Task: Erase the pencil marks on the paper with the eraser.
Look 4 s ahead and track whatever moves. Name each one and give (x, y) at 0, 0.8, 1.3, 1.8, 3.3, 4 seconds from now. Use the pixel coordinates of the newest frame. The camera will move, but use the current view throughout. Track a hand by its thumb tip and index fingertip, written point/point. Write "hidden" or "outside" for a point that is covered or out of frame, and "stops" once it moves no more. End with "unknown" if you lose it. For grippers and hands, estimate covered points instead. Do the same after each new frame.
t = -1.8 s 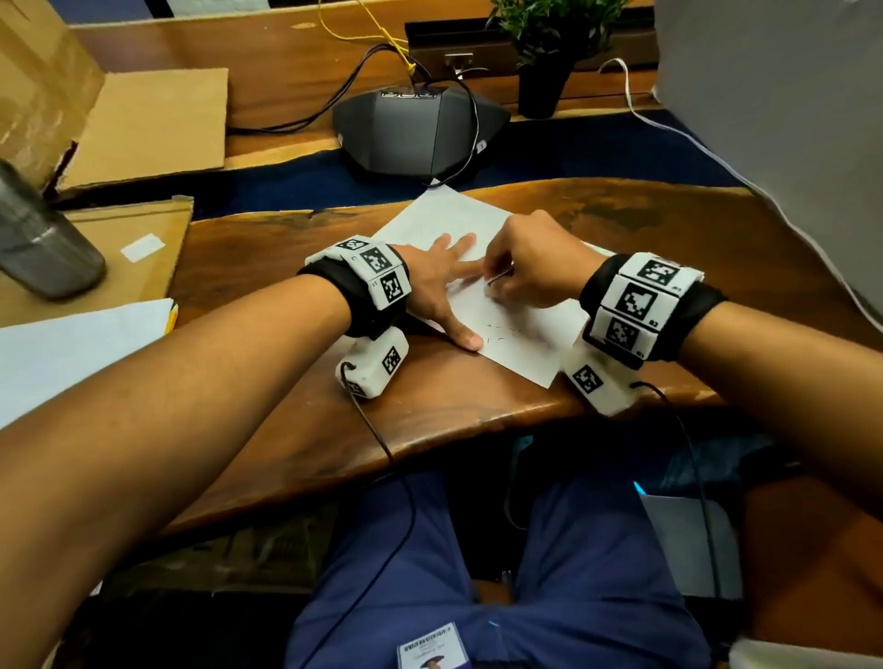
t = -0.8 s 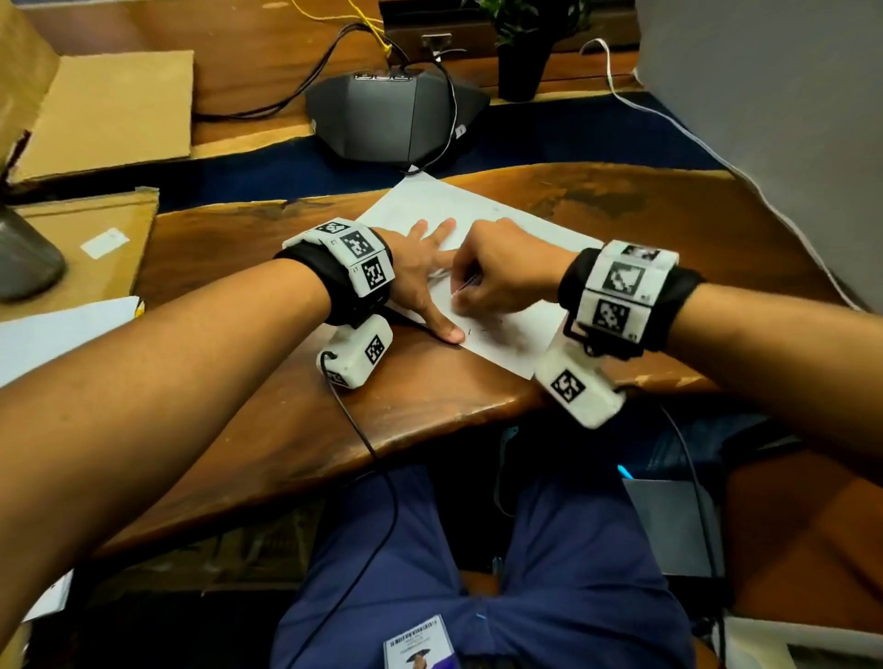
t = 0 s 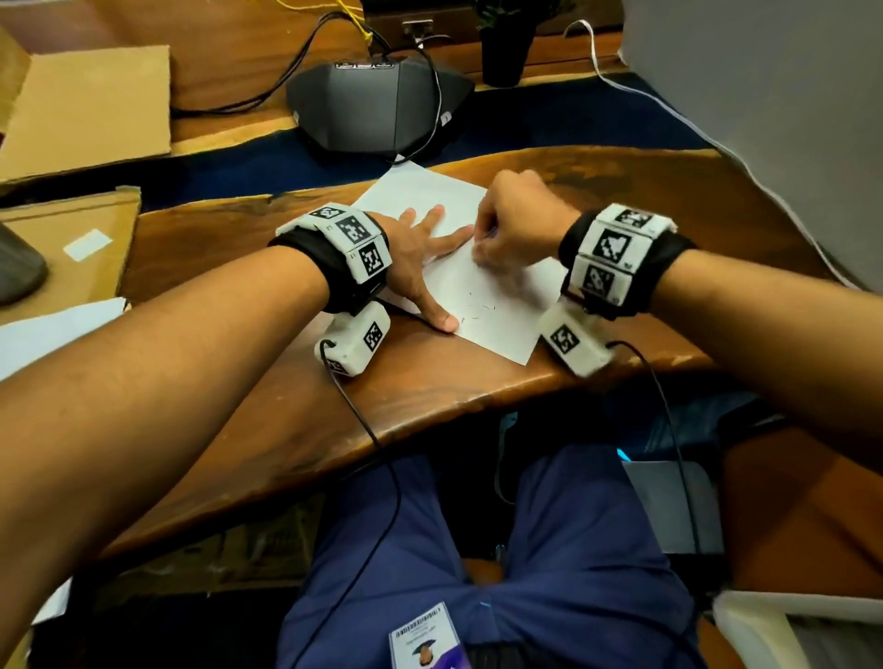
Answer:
white paper sheet with pencil marks: (453, 255) (453, 255) (453, 255) (453, 255) (429, 261) (426, 262)
white eraser in blue sleeve: (479, 241) (461, 284) (467, 262) (474, 241) (519, 230) (456, 259)
left hand: (453, 330)/(468, 227) (454, 331)/(466, 233) (455, 334)/(472, 228) (454, 332)/(468, 228) (457, 322)/(472, 262) (441, 344)/(451, 243)
right hand: (476, 255)/(482, 254) (462, 306)/(468, 303) (492, 232)/(502, 229) (471, 263)/(475, 264) (504, 255)/(506, 250) (444, 285)/(442, 277)

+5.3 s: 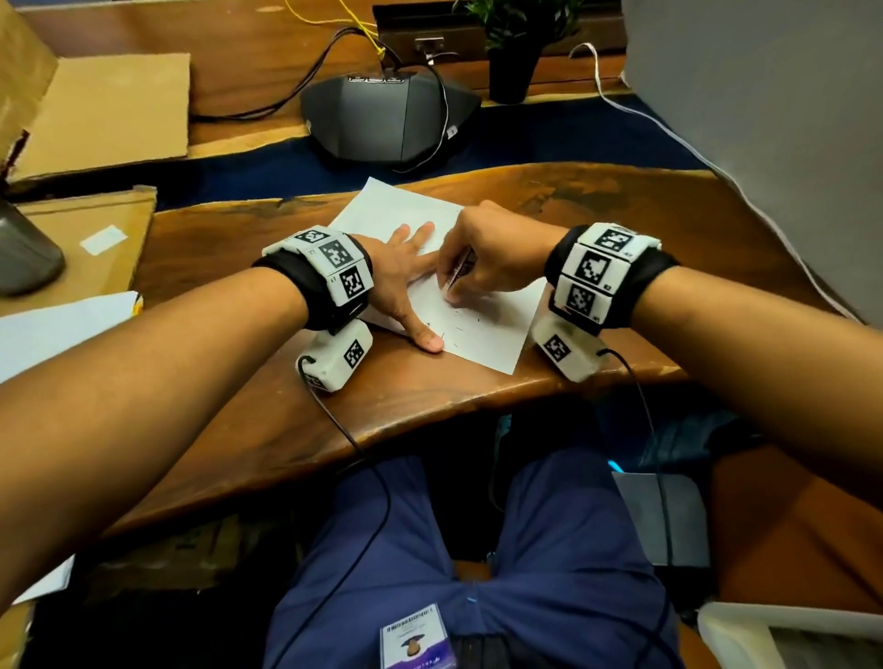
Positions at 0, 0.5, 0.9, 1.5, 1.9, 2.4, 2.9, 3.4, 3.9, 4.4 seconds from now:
white eraser in blue sleeve: (455, 273) (463, 304) (462, 301) (491, 304) (518, 253) (508, 234) (501, 249) (511, 223) (510, 242) (500, 265)
left hand: (438, 350)/(454, 248) (437, 349)/(454, 244) (435, 347)/(453, 244) (445, 351)/(457, 239) (462, 330)/(432, 240) (482, 327)/(492, 235) (481, 325)/(487, 235) (483, 327)/(492, 232) stops
right hand: (447, 298)/(443, 288) (461, 327)/(449, 317) (461, 324)/(449, 313) (484, 329)/(476, 318) (509, 275)/(507, 268) (497, 256)/(496, 248) (490, 271)/(491, 265) (495, 252)/(500, 238) (493, 274)/(501, 260) (493, 293)/(497, 276)

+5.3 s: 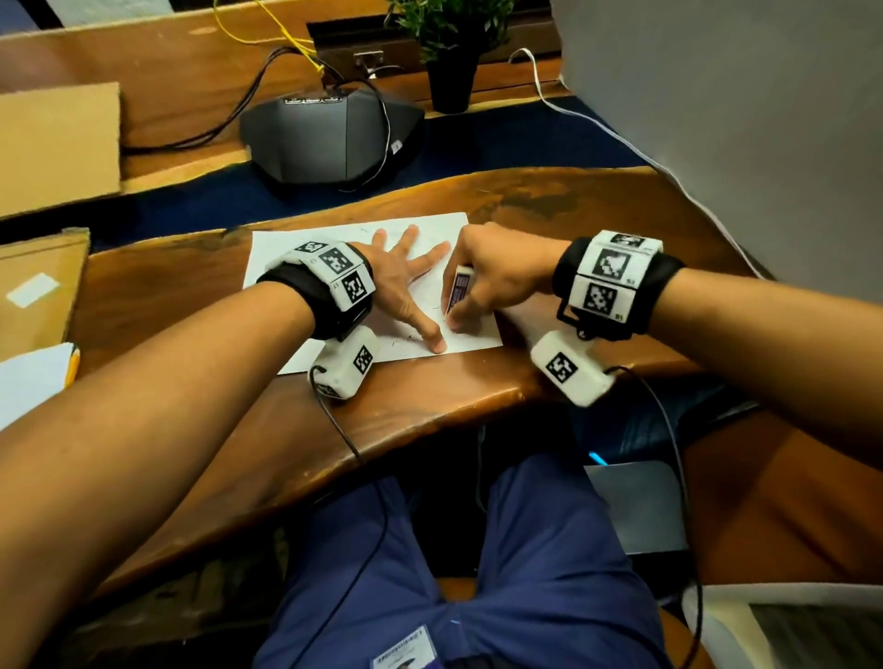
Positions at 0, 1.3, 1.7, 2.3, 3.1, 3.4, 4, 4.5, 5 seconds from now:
white eraser in blue sleeve: (459, 288) (475, 255) (467, 247) (450, 266) (442, 271) (441, 263) (443, 245) (425, 268) (419, 270)
left hand: (442, 348)/(443, 244) (416, 342)/(435, 254) (427, 329)/(435, 254) (426, 331)/(434, 258) (423, 337)/(432, 259) (423, 341)/(432, 259) (422, 342)/(432, 259) (423, 340)/(429, 253) (422, 340)/(424, 246)
right hand: (448, 321)/(450, 301) (460, 284)/(464, 265) (457, 269)/(455, 261) (441, 300)/(442, 281) (437, 303)/(447, 283) (430, 299)/(443, 271) (429, 285)/(446, 252) (420, 298)/(430, 275) (418, 299)/(428, 279)

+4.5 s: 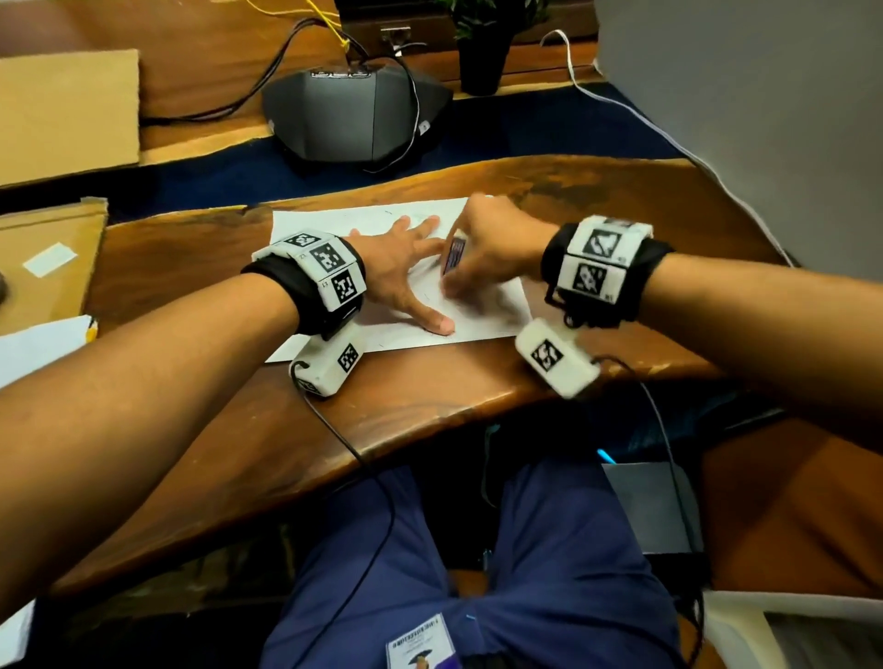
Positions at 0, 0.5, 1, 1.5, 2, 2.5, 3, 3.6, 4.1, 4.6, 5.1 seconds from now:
white eraser in blue sleeve: (454, 254) (447, 256) (434, 253) (442, 233) (494, 209) (493, 215) (494, 215) (503, 220) (456, 205) (446, 210) (466, 195)
left hand: (450, 329)/(456, 238) (449, 328)/(451, 231) (449, 327)/(447, 232) (447, 329)/(445, 227) (426, 321)/(442, 230) (484, 346)/(461, 271) (498, 344)/(482, 269) (448, 284)/(430, 219) (450, 294)/(430, 208) (448, 302)/(430, 213) (451, 304)/(431, 211)
right hand: (447, 284)/(459, 261) (445, 286)/(456, 265) (433, 280)/(449, 260) (432, 265)/(453, 243) (474, 244)/(485, 234) (474, 251)/(491, 242) (474, 251)/(491, 243) (481, 248)/(499, 242) (443, 238)/(455, 219) (430, 250)/(445, 224) (444, 236)/(466, 209)

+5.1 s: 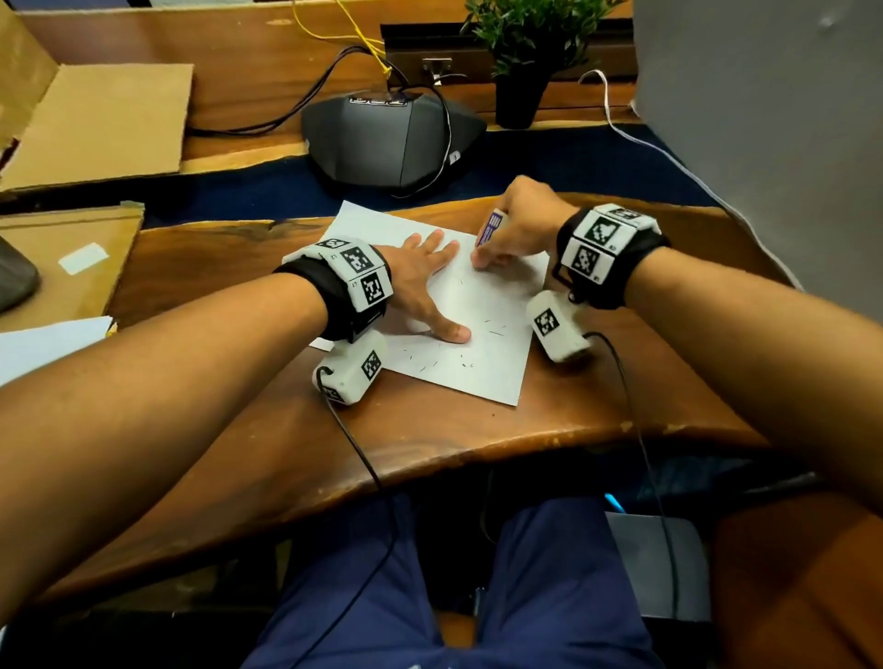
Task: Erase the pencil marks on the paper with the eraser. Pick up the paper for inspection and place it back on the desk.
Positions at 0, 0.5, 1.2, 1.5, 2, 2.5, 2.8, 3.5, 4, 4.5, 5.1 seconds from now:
white paper sheet with pencil marks: (424, 295) (424, 295) (424, 295) (421, 298) (556, 190) (583, 153) (575, 138) (503, 129) (305, 306) (336, 354) (317, 353)
white eraser in blue sleeve: (490, 229) (479, 258) (533, 240) (552, 234) (723, 109) (810, 65) (860, 39) (694, 222) (566, 239) (458, 282) (442, 282)
left hand: (463, 338)/(453, 241) (464, 339)/(459, 243) (481, 329)/(449, 255) (496, 327)/(457, 258) (548, 236)/(532, 184) (566, 132)/(567, 105) (658, 40)/(638, 26) outside/(516, 1) (333, 225)/(314, 232) (391, 290)/(367, 256) (391, 405)/(416, 310)
right hand: (463, 268)/(488, 242) (463, 295)/(479, 274) (514, 271)/(527, 252) (528, 264)/(546, 242) (678, 142)/(690, 120) (747, 100)/(761, 66) (788, 72)/(804, 34) (644, 253)/(654, 243) (532, 268)/(537, 257) (436, 304)/(450, 278) (422, 304)/(440, 288)

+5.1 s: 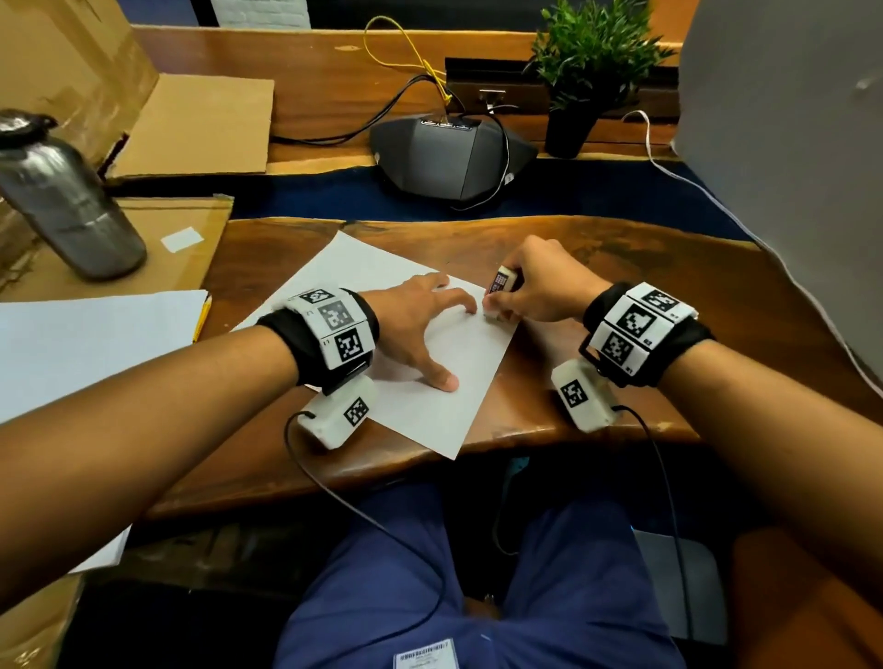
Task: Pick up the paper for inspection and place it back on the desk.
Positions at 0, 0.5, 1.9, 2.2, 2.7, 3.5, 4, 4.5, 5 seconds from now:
white paper sheet with pencil marks: (386, 338) (387, 338) (387, 338) (387, 338) (390, 336) (394, 335) (412, 329) (407, 320) (409, 319)
white eraser in blue sleeve: (499, 286) (490, 289) (496, 273) (491, 273) (505, 269) (496, 265) (542, 276) (525, 315) (489, 267)
left hand: (452, 388)/(474, 308) (451, 388)/(469, 291) (450, 390)/(469, 288) (450, 390)/(468, 288) (453, 389)/(461, 279) (426, 384)/(425, 274) (425, 376)/(457, 276) (467, 342)/(474, 287) (463, 358)/(470, 268)
right hand: (481, 304)/(496, 291) (471, 308)/(485, 304) (473, 290)/(485, 287) (469, 291)/(480, 290) (486, 281)/(493, 283) (479, 274)/(476, 281) (524, 279)/(524, 289) (508, 330)/(509, 322) (473, 291)/(482, 281)

